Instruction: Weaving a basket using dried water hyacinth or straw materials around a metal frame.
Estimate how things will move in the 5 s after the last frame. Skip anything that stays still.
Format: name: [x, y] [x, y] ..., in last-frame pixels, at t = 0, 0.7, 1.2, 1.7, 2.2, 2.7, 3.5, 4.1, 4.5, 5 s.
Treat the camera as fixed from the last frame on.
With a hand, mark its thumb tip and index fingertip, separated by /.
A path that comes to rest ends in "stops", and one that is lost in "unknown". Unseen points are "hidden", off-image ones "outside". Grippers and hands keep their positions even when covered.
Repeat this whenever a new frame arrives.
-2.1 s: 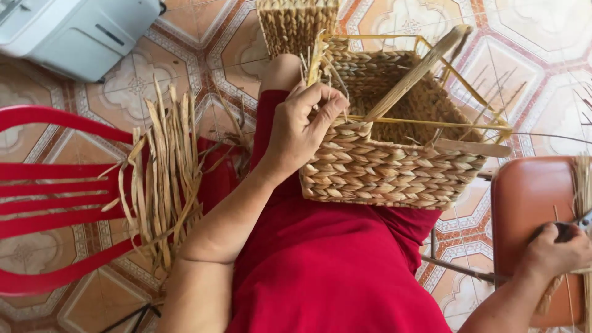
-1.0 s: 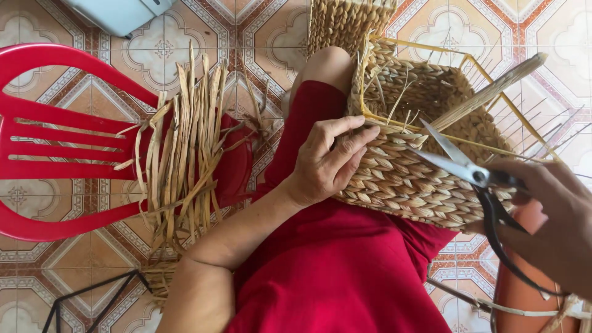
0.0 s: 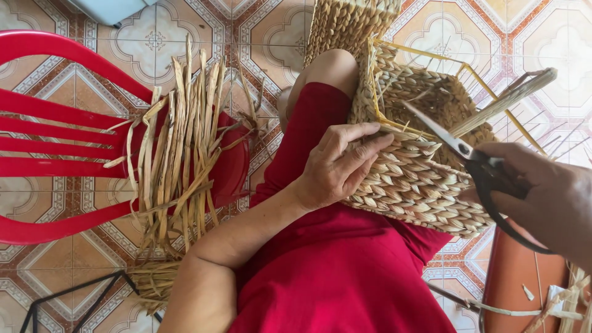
woven basket with yellow metal frame: [430, 143] [447, 132] [453, 141] [450, 138] [459, 139] [446, 133] [391, 129] [394, 133] [390, 135] [384, 134]
black-handled scissors: [476, 162] [420, 187] [418, 186] [440, 187] [580, 117] outside [532, 141] [520, 149] [517, 151] [512, 155]
left hand: [377, 154]/[391, 138] [392, 147]/[413, 125] [404, 146]/[416, 123] [372, 135]/[380, 116] [348, 72]/[350, 64] [319, 60]/[317, 55] [391, 127]/[402, 108] [465, 153]/[486, 124] [461, 154]/[482, 125] [467, 159]/[492, 130]
right hand: [474, 197]/[482, 156] [421, 211]/[418, 170] [419, 204]/[422, 162] [430, 197]/[446, 166] [542, 128]/[565, 126] outside [515, 136]/[515, 133] [501, 143]/[502, 138] [498, 143]/[500, 139] [498, 154]/[493, 151]

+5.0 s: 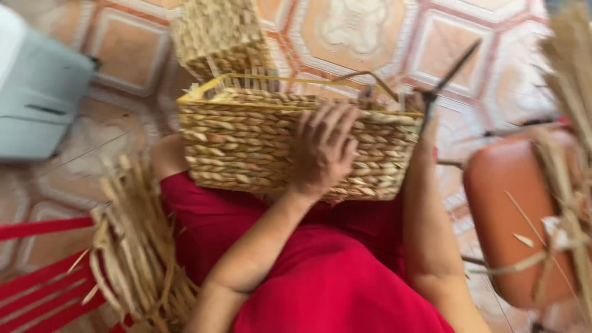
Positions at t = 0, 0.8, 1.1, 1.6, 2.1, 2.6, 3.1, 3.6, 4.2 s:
woven basket with yellow metal frame: [298, 141] [302, 124] [300, 125] [301, 124] [301, 128] [295, 129] [294, 126] [287, 126] [288, 125]
black-handled scissors: [437, 93] [491, 120] [464, 109] [450, 107] [453, 108] [404, 96] [417, 89] [361, 95] [365, 97]
left hand: [360, 142]/[360, 109] [365, 109]/[367, 91] [401, 65]/[377, 73] [416, 56]/[407, 68] [364, 33]/[354, 22] [370, 77]/[364, 77] [327, 45]/[322, 46] [325, 69]/[324, 69] [319, 63]/[328, 63]
right hand: [422, 98]/[419, 96] [477, 154]/[471, 120] [453, 142]/[445, 110] [440, 135]/[439, 107] [441, 145]/[445, 103] [399, 126]/[408, 98] [410, 126]/[419, 90] [365, 124]/[381, 97] [364, 119]/[378, 96]

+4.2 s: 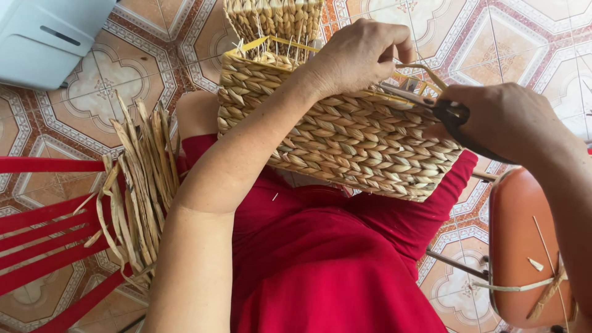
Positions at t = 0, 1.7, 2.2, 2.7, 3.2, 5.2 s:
woven basket with yellow metal frame: [340, 122] [350, 118] [352, 117] [349, 116] [347, 114] [333, 110]
black-handled scissors: [449, 113] [583, 227] outside outside outside [559, 241]
left hand: [391, 57]/[402, 59] [398, 83]/[395, 78] [394, 85]/[392, 81] [390, 100]/[373, 92] [392, 98]/[398, 84] [472, 124]/[471, 117]
right hand: [428, 132]/[448, 107] [583, 222]/[575, 224] [453, 166]/[498, 131] [392, 158]/[419, 109] [436, 153]/[457, 121] [565, 243]/[565, 240]

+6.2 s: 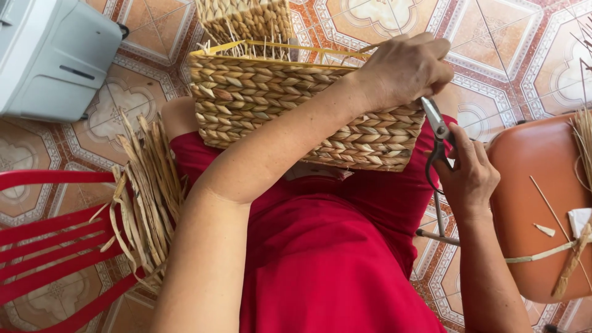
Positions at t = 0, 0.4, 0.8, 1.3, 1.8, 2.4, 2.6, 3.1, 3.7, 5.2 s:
woven basket with yellow metal frame: [307, 107] [326, 103] [322, 103] [320, 103] [323, 98] [334, 96] [328, 98] [315, 95] [320, 106] [347, 124]
black-handled scissors: [442, 139] [497, 162] [471, 165] [413, 147] [375, 146] [453, 164] [534, 189] [559, 221] [558, 210] [558, 210]
right hand: [439, 153]/[452, 128] [478, 173]/[502, 162] [459, 179]/[481, 164] [415, 160]/[431, 139] [392, 163]/[395, 138] [446, 173]/[465, 153] [530, 199]/[551, 178] [556, 226]/[564, 227] [506, 172]/[519, 158] [409, 178]/[423, 137]

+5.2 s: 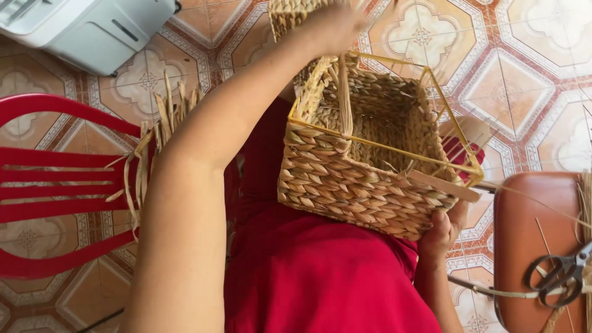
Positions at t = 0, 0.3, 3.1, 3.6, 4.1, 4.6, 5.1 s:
woven basket with yellow metal frame: [375, 148] [376, 142] [381, 132] [380, 134] [378, 132] [378, 132] [376, 127]
left hand: [357, 25]/[355, 33] [330, 107]/[329, 94] [391, 177]/[406, 167] [382, 157]/[396, 148] [393, 133]/[382, 139] [335, 141]/[330, 139] [414, 247]/[410, 236]

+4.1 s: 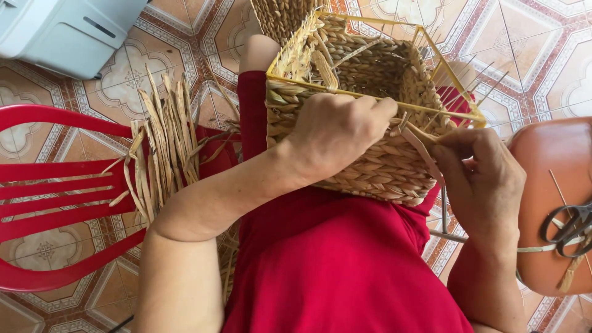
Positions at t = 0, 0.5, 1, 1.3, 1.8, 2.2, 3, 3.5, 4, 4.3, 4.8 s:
left hand: [382, 108]/[371, 116] [321, 126]/[315, 124] [418, 222]/[412, 212] [416, 157]/[433, 143] [415, 141]/[421, 135] [410, 136]/[419, 129] [438, 143]/[447, 133] [434, 135]/[429, 124] [441, 146]/[434, 138] [433, 141]/[430, 134] [451, 157]/[458, 141]
right hand: [436, 145]/[444, 142] [425, 146]/[435, 143] [407, 185]/[432, 150] [427, 169]/[437, 164] [437, 158]/[449, 132] [420, 170]/[423, 174] [454, 152]/[468, 150] [413, 192]/[424, 188] [470, 173]/[472, 167] [464, 141]/[466, 134] [469, 167]/[491, 140]

